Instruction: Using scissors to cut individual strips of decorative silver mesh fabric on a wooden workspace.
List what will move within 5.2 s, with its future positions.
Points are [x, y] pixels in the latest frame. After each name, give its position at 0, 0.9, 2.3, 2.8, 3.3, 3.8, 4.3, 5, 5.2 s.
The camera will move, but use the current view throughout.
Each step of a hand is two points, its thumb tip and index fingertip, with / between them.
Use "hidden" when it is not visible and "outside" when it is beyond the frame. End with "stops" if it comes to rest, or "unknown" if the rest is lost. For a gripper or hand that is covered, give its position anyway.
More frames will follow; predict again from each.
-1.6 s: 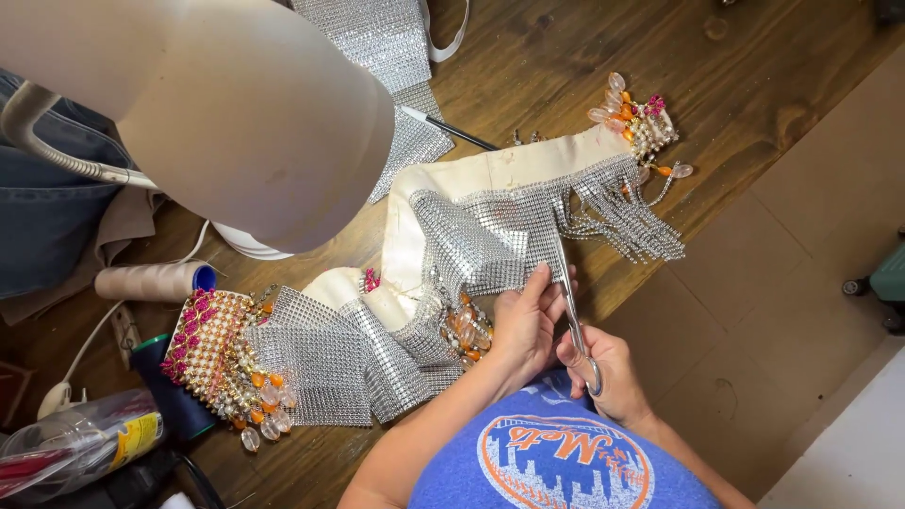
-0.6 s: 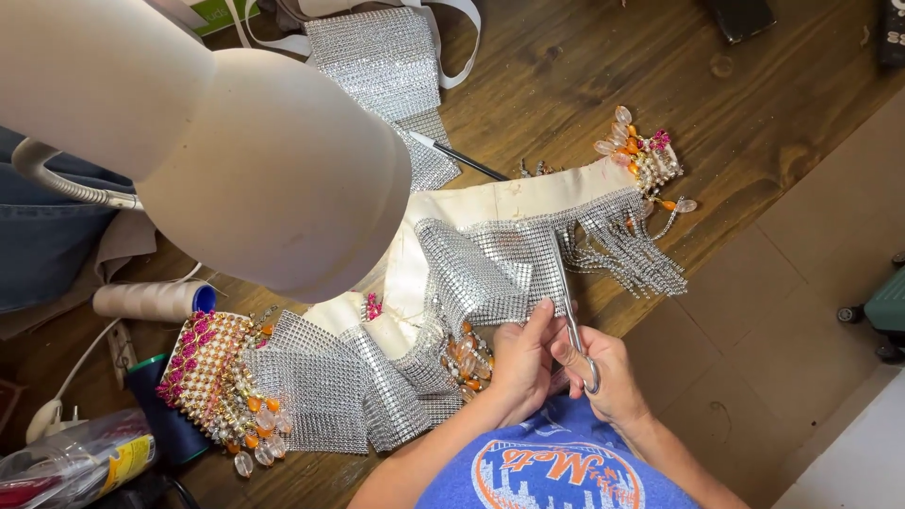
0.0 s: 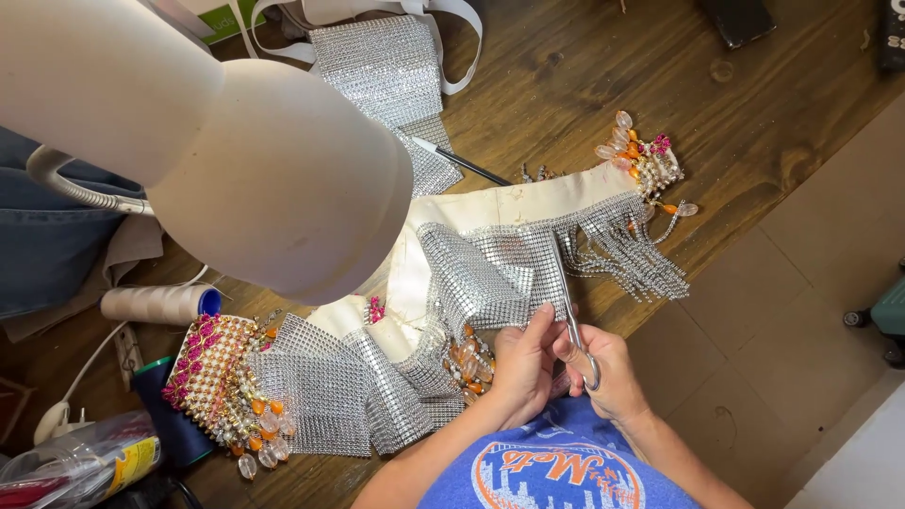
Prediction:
silver metal scissors: [570, 314] [576, 354] [571, 330] [569, 313] [569, 313] [577, 331] [573, 354] [571, 339] [568, 327]
left hand: [552, 302]/[571, 330] [552, 304]/[562, 314] [551, 306]/[569, 318] [554, 305]/[566, 340] [554, 305]/[565, 341] [541, 307]/[546, 319] [545, 308]/[561, 314] [547, 310]/[559, 326] [550, 308]/[563, 321]
right hand: [558, 341]/[548, 341] [571, 402]/[570, 408] [558, 359]/[561, 369] [559, 333]/[561, 349] [554, 333]/[560, 348] [571, 368]/[567, 371] [559, 391]/[566, 396] [560, 380]/[564, 385] [554, 344]/[559, 360]

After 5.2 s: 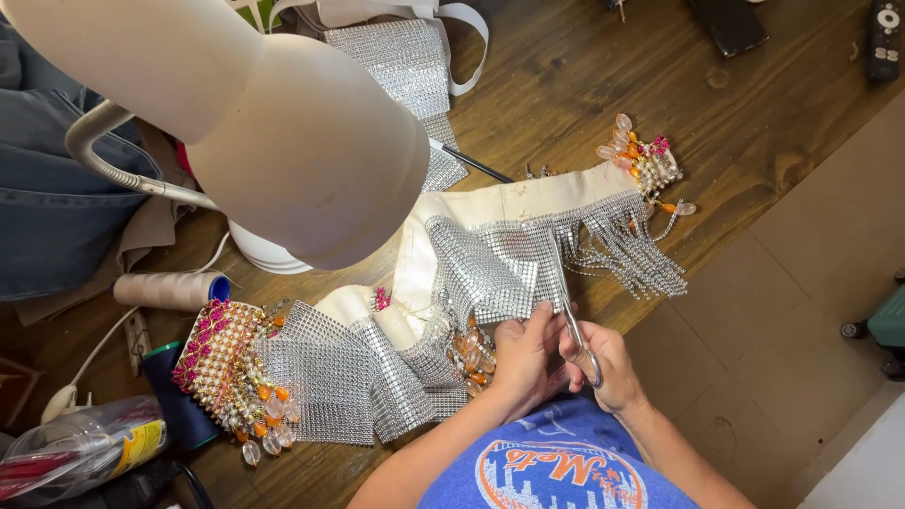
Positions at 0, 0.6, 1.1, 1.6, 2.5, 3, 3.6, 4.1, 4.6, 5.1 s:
silver metal scissors: [570, 318] [569, 312] [570, 311] [569, 310] [572, 348] [571, 347] [572, 345] [571, 329] [569, 321] [571, 313]
left hand: [553, 299]/[565, 313] [551, 299]/[562, 339] [551, 299]/[564, 323] [551, 300]/[576, 317] [549, 301]/[565, 310] [547, 301]/[560, 310] [549, 301]/[562, 309] [551, 304]/[564, 318] [552, 304]/[567, 330] [551, 303]/[561, 327]
right hand: [556, 334]/[561, 351] [557, 333]/[549, 336] [554, 340]/[560, 347] [553, 339]/[561, 346] [559, 388]/[567, 397] [565, 384]/[568, 399] [561, 386]/[570, 398] [562, 360]/[562, 369] [558, 352]/[559, 359] [557, 344]/[562, 351]

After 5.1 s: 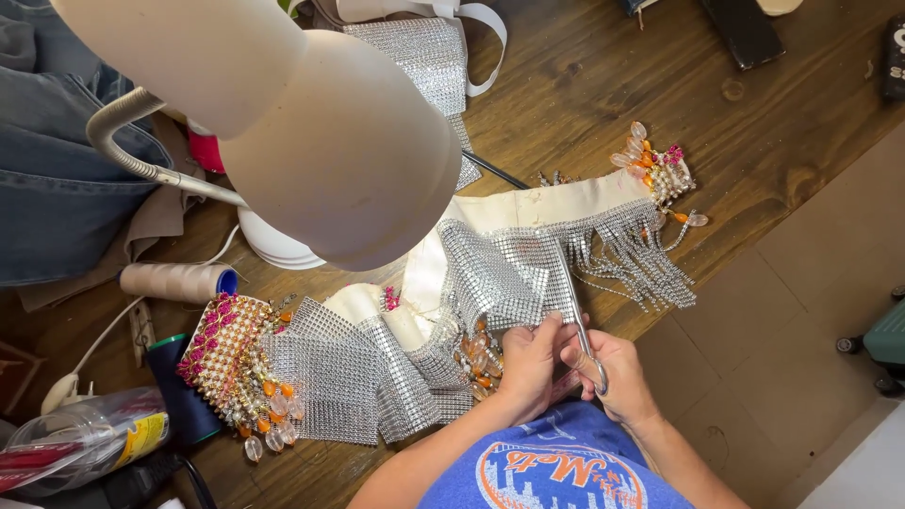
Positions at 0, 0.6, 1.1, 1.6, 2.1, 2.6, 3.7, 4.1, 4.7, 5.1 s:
silver metal scissors: [578, 321] [579, 323] [589, 367] [581, 364] [580, 361] [578, 360] [578, 350] [576, 346] [576, 328] [575, 320]
left hand: [560, 310]/[569, 335] [561, 311]/[571, 335] [561, 310]/[575, 317] [561, 308]/[575, 313] [560, 308]/[575, 312] [558, 307]/[573, 313] [560, 311]/[574, 318] [560, 309]/[571, 318] [559, 311]/[570, 332] [561, 311]/[582, 327]
right hand: [564, 351]/[568, 358] [560, 355]/[567, 360] [588, 419]/[586, 424] [559, 406]/[578, 410] [565, 405]/[580, 414] [567, 407]/[575, 415] [576, 388]/[568, 391] [565, 376]/[565, 387] [565, 353]/[566, 365] [564, 337]/[567, 356]

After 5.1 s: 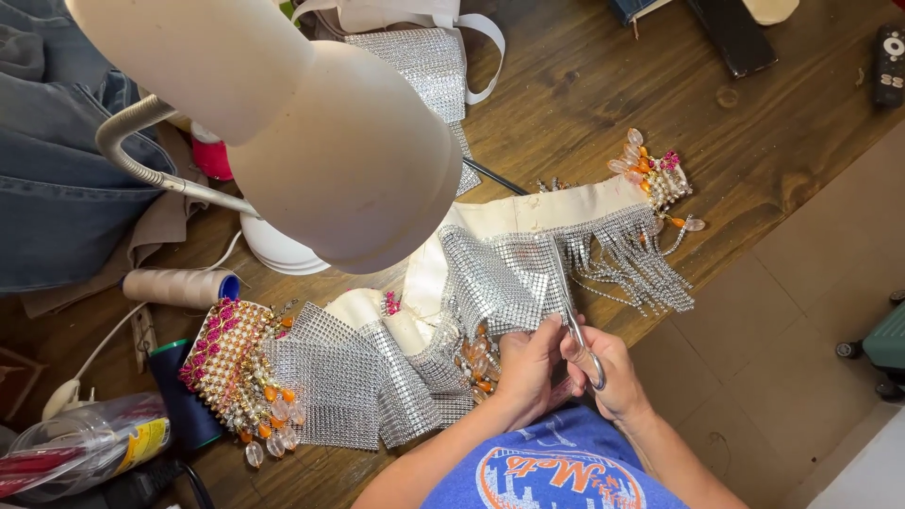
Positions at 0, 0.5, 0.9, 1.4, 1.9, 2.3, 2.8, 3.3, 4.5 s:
silver metal scissors: [574, 322] [573, 318] [570, 318] [576, 357] [571, 354] [575, 358] [578, 352] [587, 347] [588, 357]
left hand: [560, 314]/[581, 329] [561, 313]/[575, 324] [551, 311]/[565, 329] [546, 310]/[554, 330] [549, 311]/[563, 327] [525, 317]/[562, 334] [460, 316]/[472, 250] [470, 313]/[480, 318] [555, 304]/[535, 322]
right hand: [564, 340]/[567, 358] [560, 340]/[567, 359] [559, 341]/[557, 349] [577, 407]/[566, 406] [558, 394]/[566, 404] [561, 398]/[571, 408] [573, 396]/[573, 406] [587, 389]/[587, 405] [588, 403]/[587, 415]

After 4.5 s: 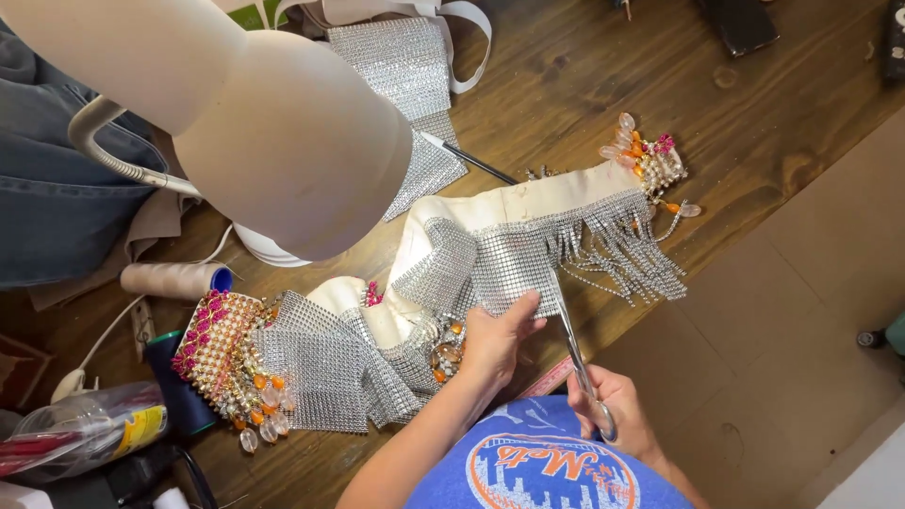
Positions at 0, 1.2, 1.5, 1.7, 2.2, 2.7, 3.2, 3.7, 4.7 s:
silver metal scissors: [573, 345] [563, 326] [564, 327] [563, 327] [563, 313] [559, 298] [559, 298] [561, 310] [561, 343]
left hand: [539, 293]/[519, 311] [544, 305]/[534, 302] [544, 305]/[528, 306] [543, 304]/[530, 305] [543, 308]/[525, 305] stops
right hand: [571, 391]/[573, 403] [554, 358]/[557, 377] [551, 362]/[554, 375] [547, 367]/[555, 376] [549, 338]/[537, 337] [554, 316]/[545, 333] [551, 315]/[541, 332] [562, 332]/[550, 345] [556, 386]/[551, 391]

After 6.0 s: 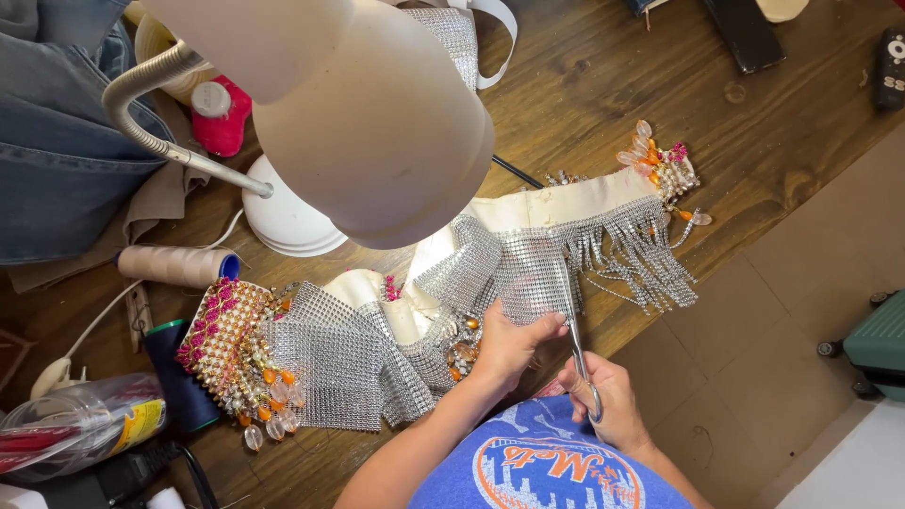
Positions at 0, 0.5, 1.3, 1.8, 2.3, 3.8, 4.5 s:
silver metal scissors: [575, 336] [576, 328] [574, 317] [585, 337] [577, 354] [572, 324] [572, 322]
right hand: [560, 372]/[569, 384] [572, 357]/[567, 372] [559, 335]/[557, 346] [588, 373]/[572, 375] [569, 397]/[569, 406] [562, 350]/[551, 348] [558, 349]/[557, 354]

